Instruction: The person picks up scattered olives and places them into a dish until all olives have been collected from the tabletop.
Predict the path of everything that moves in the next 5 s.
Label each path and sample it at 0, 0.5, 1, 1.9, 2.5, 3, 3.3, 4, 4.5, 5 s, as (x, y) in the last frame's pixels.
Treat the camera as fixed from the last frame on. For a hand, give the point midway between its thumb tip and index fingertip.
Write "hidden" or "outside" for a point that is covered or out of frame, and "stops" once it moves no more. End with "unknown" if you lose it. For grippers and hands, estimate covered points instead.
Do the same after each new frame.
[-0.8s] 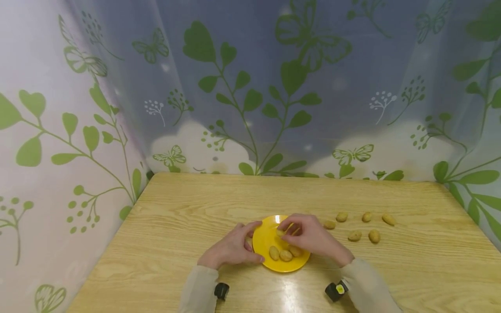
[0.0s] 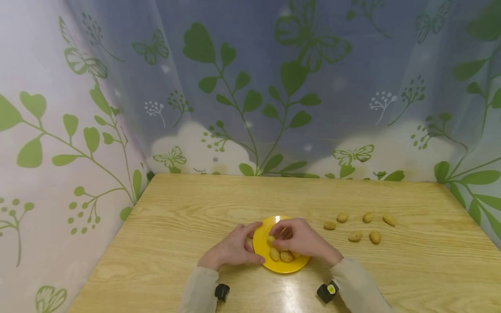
right hand: (270, 237) (269, 239) (271, 238) (283, 231) (297, 229) (312, 229) (321, 229) (338, 229) (352, 228) (362, 229)

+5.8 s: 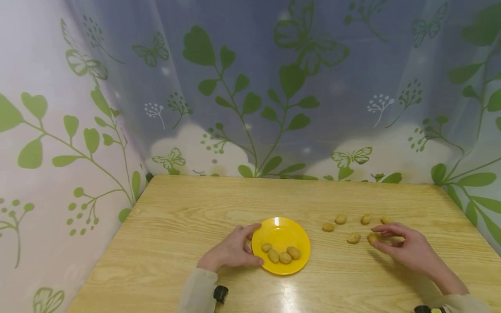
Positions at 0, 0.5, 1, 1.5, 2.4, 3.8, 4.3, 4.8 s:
plump green olive: (373, 238) (373, 239) (373, 240) (372, 239) (357, 235) (320, 232) (306, 233) (295, 234)
right hand: (366, 233) (364, 236) (364, 236) (363, 235) (350, 232) (315, 230) (303, 231) (292, 232)

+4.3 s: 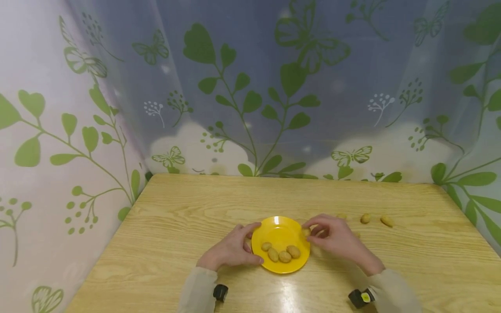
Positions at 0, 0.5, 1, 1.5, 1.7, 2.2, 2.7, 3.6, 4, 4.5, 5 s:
plump green olive: (306, 232) (294, 233) (285, 233) (276, 234) (274, 233) stops
right hand: (302, 230) (291, 231) (283, 231) (273, 232) (272, 232) (269, 232) (268, 233) (277, 230) (286, 229) (298, 229) (312, 228)

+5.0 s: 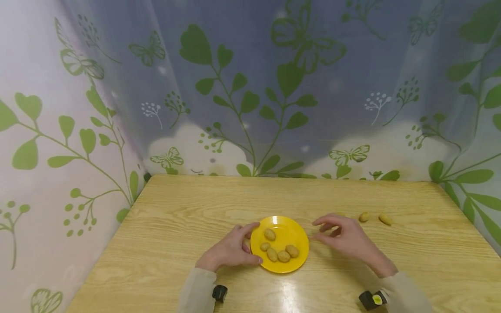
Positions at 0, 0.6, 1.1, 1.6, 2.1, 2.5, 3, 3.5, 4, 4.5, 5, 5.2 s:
speckled green olive: (352, 236) (352, 236) (352, 236) (352, 236) (352, 236) (351, 236) (352, 237) (352, 237) (347, 238) (338, 237) (328, 235) (324, 235)
right hand: (311, 227) (323, 228) (335, 228) (344, 228) (345, 229) (346, 231) (345, 233) (345, 232) (342, 232) (334, 232) (324, 231) (319, 231)

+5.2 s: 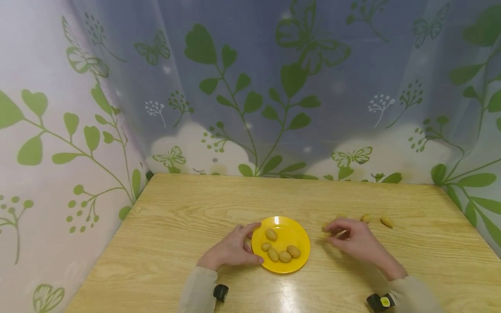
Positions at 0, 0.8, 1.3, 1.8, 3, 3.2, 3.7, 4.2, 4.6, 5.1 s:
speckled green olive: (326, 236) (302, 237) (290, 239) (282, 240) (281, 246) stops
right hand: (321, 232) (300, 234) (288, 237) (280, 237) (282, 238) (286, 237) (298, 233) (315, 230) (324, 226) (326, 224)

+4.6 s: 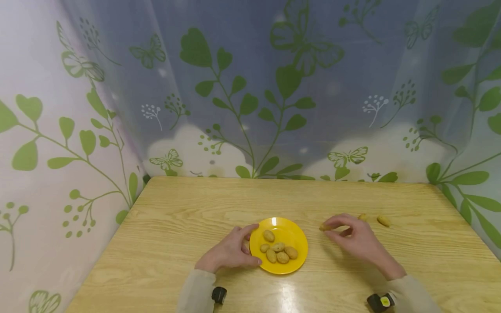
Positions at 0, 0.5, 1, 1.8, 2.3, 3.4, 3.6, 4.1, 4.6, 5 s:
brownish green olive: (323, 227) (323, 227) (323, 227) (324, 226) (326, 227) (318, 230) (315, 230) (304, 232) (292, 232) (286, 232)
right hand: (321, 226) (324, 225) (323, 224) (322, 223) (324, 224) (317, 227) (314, 227) (303, 229) (292, 230) (285, 230)

